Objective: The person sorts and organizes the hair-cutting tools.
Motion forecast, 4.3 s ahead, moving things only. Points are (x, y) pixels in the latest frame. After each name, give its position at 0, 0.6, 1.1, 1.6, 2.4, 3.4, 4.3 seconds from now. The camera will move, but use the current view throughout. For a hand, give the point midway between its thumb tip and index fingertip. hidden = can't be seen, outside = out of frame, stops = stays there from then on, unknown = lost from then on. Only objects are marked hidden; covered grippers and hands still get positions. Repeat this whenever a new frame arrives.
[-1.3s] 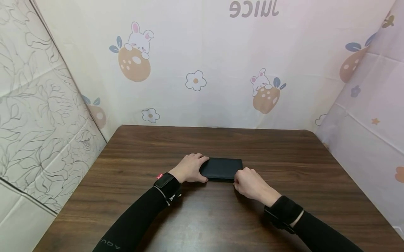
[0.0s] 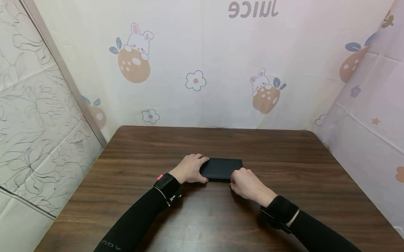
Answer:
right hand: (238, 187) (235, 187) (236, 189) (235, 189) (233, 188) (227, 190) (225, 189)

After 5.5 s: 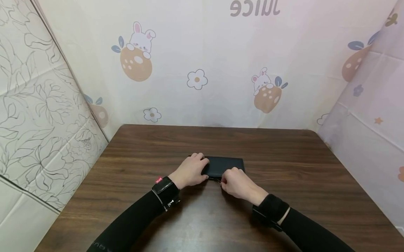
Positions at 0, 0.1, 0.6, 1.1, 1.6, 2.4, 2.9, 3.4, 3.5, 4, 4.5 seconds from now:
left hand: (215, 172) (215, 174) (220, 182) (224, 184) (221, 184) (219, 185) (218, 185) stops
right hand: (227, 187) (228, 188) (228, 188) (228, 188) (227, 184) (228, 167) (231, 169) stops

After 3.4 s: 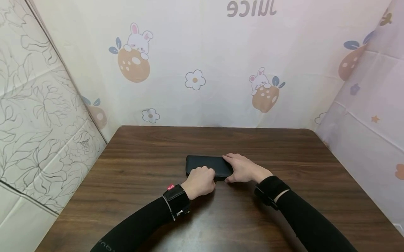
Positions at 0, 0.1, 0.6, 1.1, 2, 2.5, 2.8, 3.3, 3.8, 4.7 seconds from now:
left hand: (217, 184) (217, 184) (216, 185) (215, 185) (213, 186) (213, 185) (212, 185) (211, 185) (211, 185) (207, 184)

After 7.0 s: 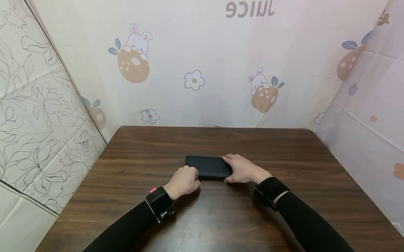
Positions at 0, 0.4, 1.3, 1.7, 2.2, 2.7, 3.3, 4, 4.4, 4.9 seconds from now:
left hand: (199, 183) (197, 182) (195, 182) (195, 182) (191, 181) (191, 181) (189, 180) (189, 178) stops

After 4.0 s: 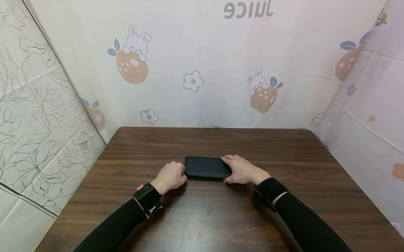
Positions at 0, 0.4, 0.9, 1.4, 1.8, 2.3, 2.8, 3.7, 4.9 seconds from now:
left hand: (188, 179) (186, 177) (186, 176) (185, 174) (184, 173) (184, 173) (184, 172) (184, 171) (184, 167)

